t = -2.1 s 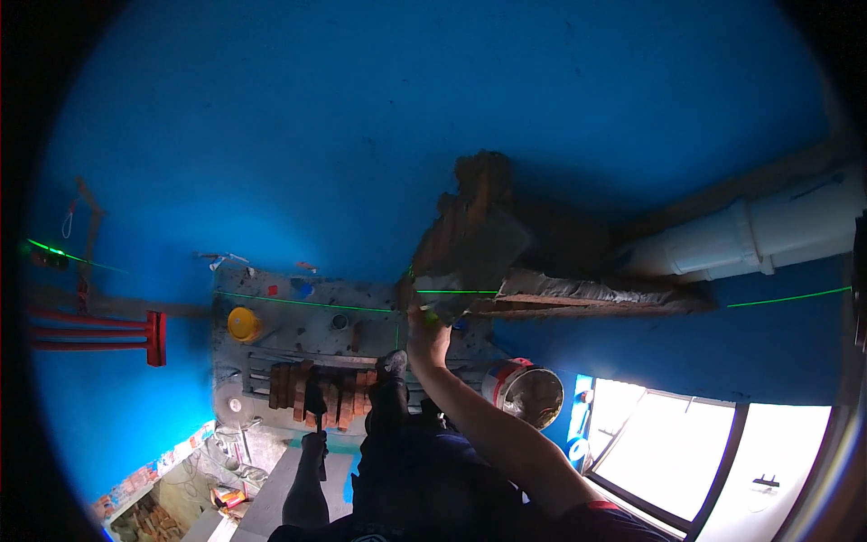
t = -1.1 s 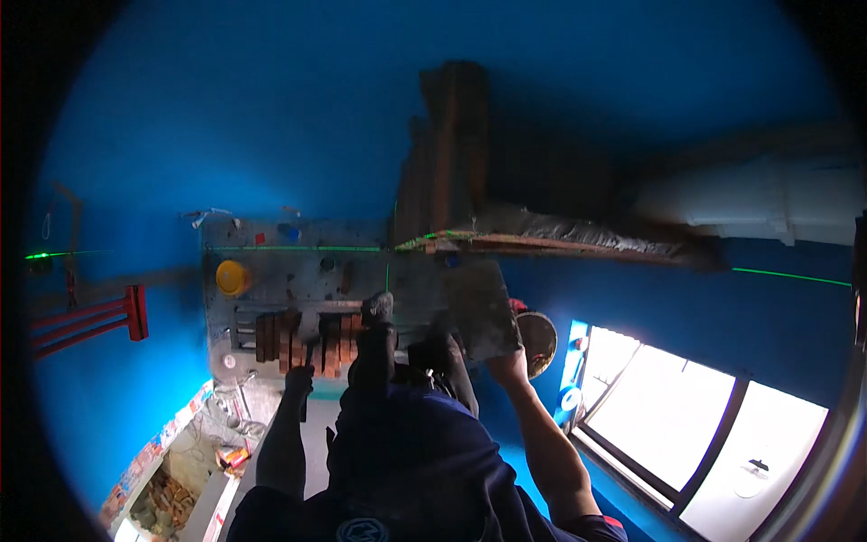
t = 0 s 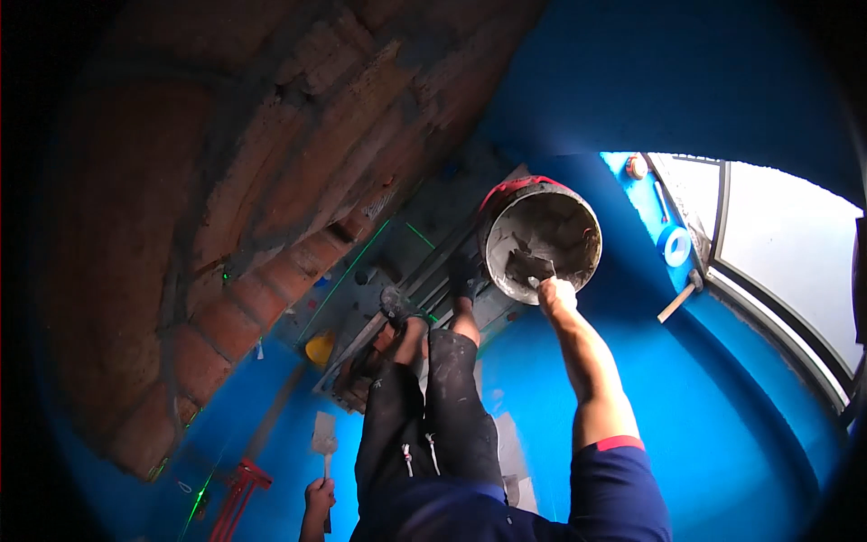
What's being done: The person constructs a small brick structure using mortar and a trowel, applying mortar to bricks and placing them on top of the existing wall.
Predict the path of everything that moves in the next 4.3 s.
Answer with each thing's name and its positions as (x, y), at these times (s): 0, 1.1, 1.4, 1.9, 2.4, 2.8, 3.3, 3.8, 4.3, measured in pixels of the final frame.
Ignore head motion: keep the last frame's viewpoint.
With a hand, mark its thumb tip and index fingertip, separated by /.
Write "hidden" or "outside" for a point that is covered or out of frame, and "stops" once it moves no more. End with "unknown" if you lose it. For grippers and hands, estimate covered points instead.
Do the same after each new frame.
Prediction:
wide trowel with green handle: (532, 270) hidden (109, 468) (107, 461) (120, 501) (116, 470) (131, 474) (111, 477) (109, 464)
narrow metal brick trowel: (327, 450) (339, 413) (332, 405) (256, 417) (169, 468) (147, 479) stops
left hand: (330, 479)/(329, 487) (360, 434)/(364, 434) (356, 430)/(358, 430) (286, 447)/(290, 444) (191, 492)/(199, 489) (166, 492)/(184, 511) (177, 499)/(194, 518) (180, 504)/(203, 527) (178, 504)/(202, 523)
right hand: (546, 285)/(547, 294) outside (180, 523)/(154, 501) (197, 536)/(172, 514) outside outside/(159, 533) outside outside outside/(155, 515)

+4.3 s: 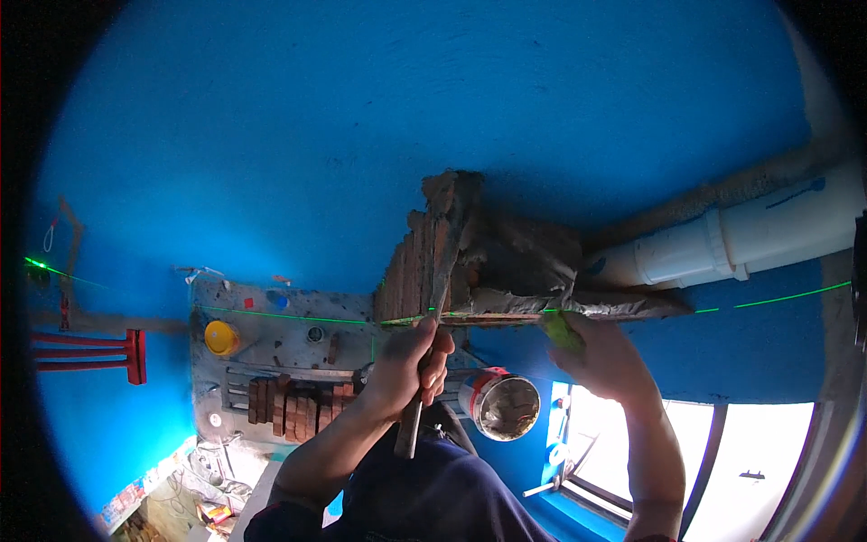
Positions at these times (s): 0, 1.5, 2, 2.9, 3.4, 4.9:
wide trowel with green handle: (545, 271) (561, 302) (570, 293) (488, 327) (563, 293) (626, 382)
narrow metal brick trowel: (442, 278) (409, 306) (390, 316) (301, 329) (332, 335) (311, 384)
left hand: (424, 317)/(448, 354) (386, 361)/(412, 393) (372, 360)/(400, 388) (294, 368)/(321, 385) (326, 369)/(347, 386) (317, 400)/(326, 410)
right hand: (555, 356)/(560, 321) (596, 398)/(604, 368) (605, 397)/(609, 358) (554, 387)/(541, 351) (587, 433)/(567, 400) (646, 465)/(624, 441)

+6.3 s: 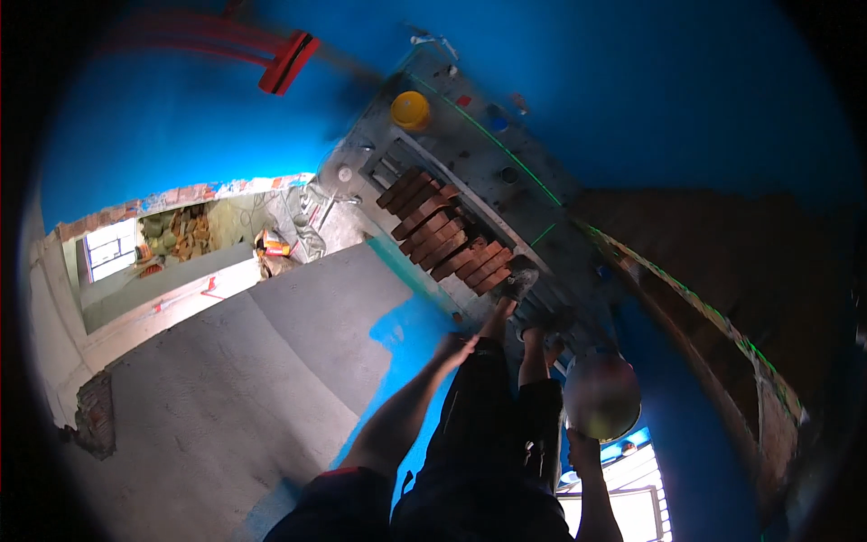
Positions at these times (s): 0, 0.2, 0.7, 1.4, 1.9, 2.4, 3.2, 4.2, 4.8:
narrow metal brick trowel: hidden hidden (581, 368) (590, 365) (583, 385) (619, 412) (583, 437) (518, 461) (597, 497)
red clay brick: (425, 210) (425, 210) (425, 210) (405, 218) (402, 313) (430, 497) hidden (808, 400) (809, 397)
left hand: (477, 336)/(473, 345) (427, 326)/(422, 325) (403, 239)/(400, 224) (394, 229)/(390, 217) (362, 297)/(425, 302) (335, 493)/(482, 424) unknown
right hand: (568, 430)/(572, 437) (568, 430)/(571, 444) (574, 416)/(575, 430) (572, 411)/(572, 413) (570, 413)/(573, 422) (598, 434)/(595, 443) (558, 448)/(553, 451) (501, 459)/(493, 464) (545, 499)/(529, 505)

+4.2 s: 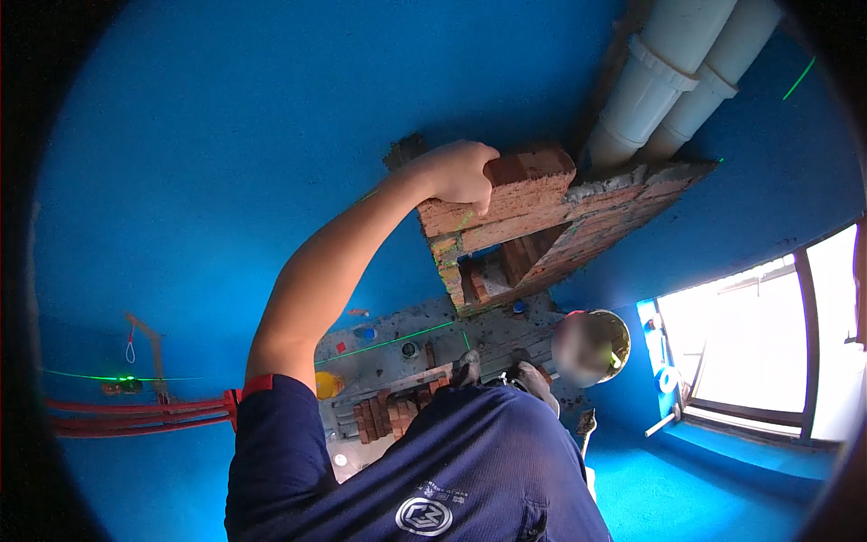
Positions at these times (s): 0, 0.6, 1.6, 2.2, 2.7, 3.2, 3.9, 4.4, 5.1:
narrow metal brick trowel: (587, 431) (617, 368) (544, 184) (556, 183) (556, 178) (580, 153) (559, 129) (566, 124) (595, 142)
red clay brick: (499, 194) (496, 193) (497, 198) (486, 196) (496, 196) (484, 193) (476, 212) (479, 194) (481, 190)
left hand: (481, 211)/(492, 164) (483, 215)/(487, 155) (475, 216)/(487, 170) (478, 208)/(488, 172) (475, 207)/(486, 169) (501, 166)/(467, 124) (561, 212)/(537, 186) (549, 160)/(519, 135) (541, 160)/(521, 139)
right hand: (578, 445)/(579, 453) (599, 416)/(601, 431) (581, 296)/(585, 254) (590, 295)/(593, 257) (603, 281)/(601, 245) (651, 248)/(640, 212) (645, 196)/(626, 167) (644, 191)/(628, 160) (658, 195)/(645, 170)

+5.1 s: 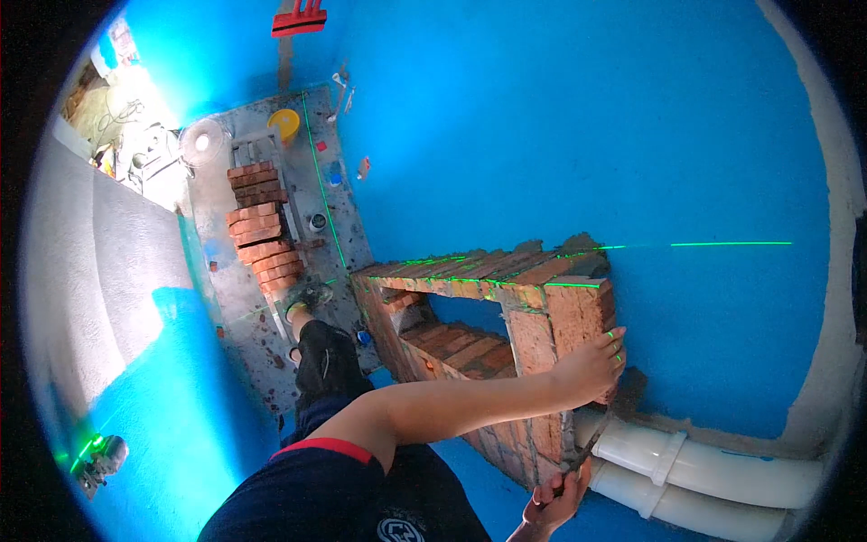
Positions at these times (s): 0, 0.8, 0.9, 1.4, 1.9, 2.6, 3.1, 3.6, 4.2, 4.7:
narrow metal brick trowel: (608, 417) (626, 399) (625, 394) (612, 374) (608, 372) (624, 397) (613, 377) (613, 376) (516, 415) (538, 381)
red clay brick: (583, 332) (606, 353) (606, 353) (598, 351) (599, 351) (596, 342) (581, 341) (569, 334) stops
left hand: (603, 380)/(617, 361) (599, 337)/(612, 303) (598, 296)/(589, 259) (601, 319)/(573, 265) (601, 320)/(568, 276) (629, 268)/(635, 240) (581, 297)/(596, 297) (583, 289)/(587, 288) stops
right hand: (577, 476)/(590, 461) (573, 478)/(594, 460) (574, 473)/(594, 454) (568, 457)/(584, 437) (565, 453)/(582, 434) (573, 472)/(591, 453) (570, 450)/(587, 431) (570, 451)/(581, 432) (530, 466)/(537, 470) (553, 438)/(554, 437)

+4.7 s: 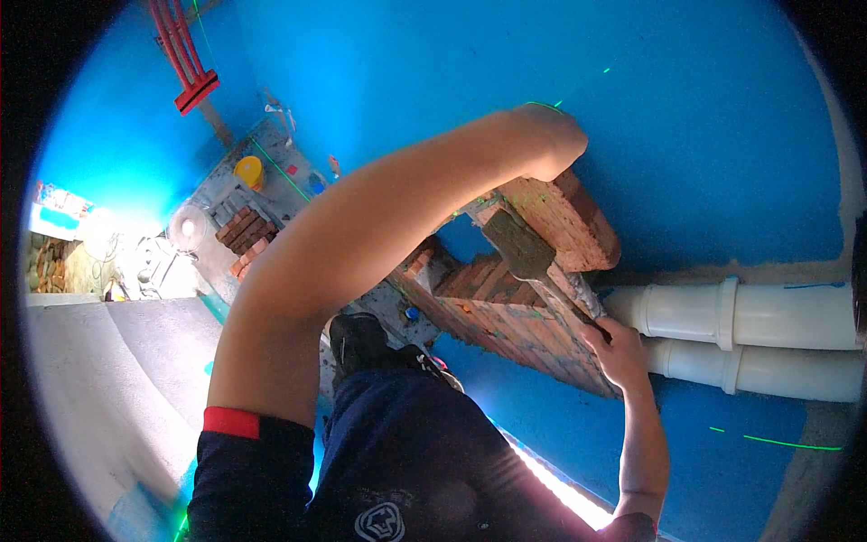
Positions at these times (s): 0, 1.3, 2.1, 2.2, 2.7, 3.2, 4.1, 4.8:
narrow metal brick trowel: (545, 275) (497, 358) (420, 378) (424, 400) (420, 402) (408, 377) (405, 420) (413, 395)
red clay brick: hidden hidden (276, 287) (276, 287) (280, 284) (281, 272) (327, 251) (360, 286)
left hand: (533, 159)/(540, 160) (275, 298)/(264, 298) (277, 316)/(271, 311) (275, 309)/(270, 301) (273, 296)/(267, 287) (258, 274)/(278, 276) (323, 233)/(336, 232) (341, 290)/(353, 268)
right hand: (585, 331)/(590, 331) (513, 406)/(521, 411) (431, 418)/(439, 418) (434, 438)/(436, 442) (424, 436)/(427, 438) (410, 416)/(414, 422) (380, 443)/(382, 454) (404, 406)/(390, 411)

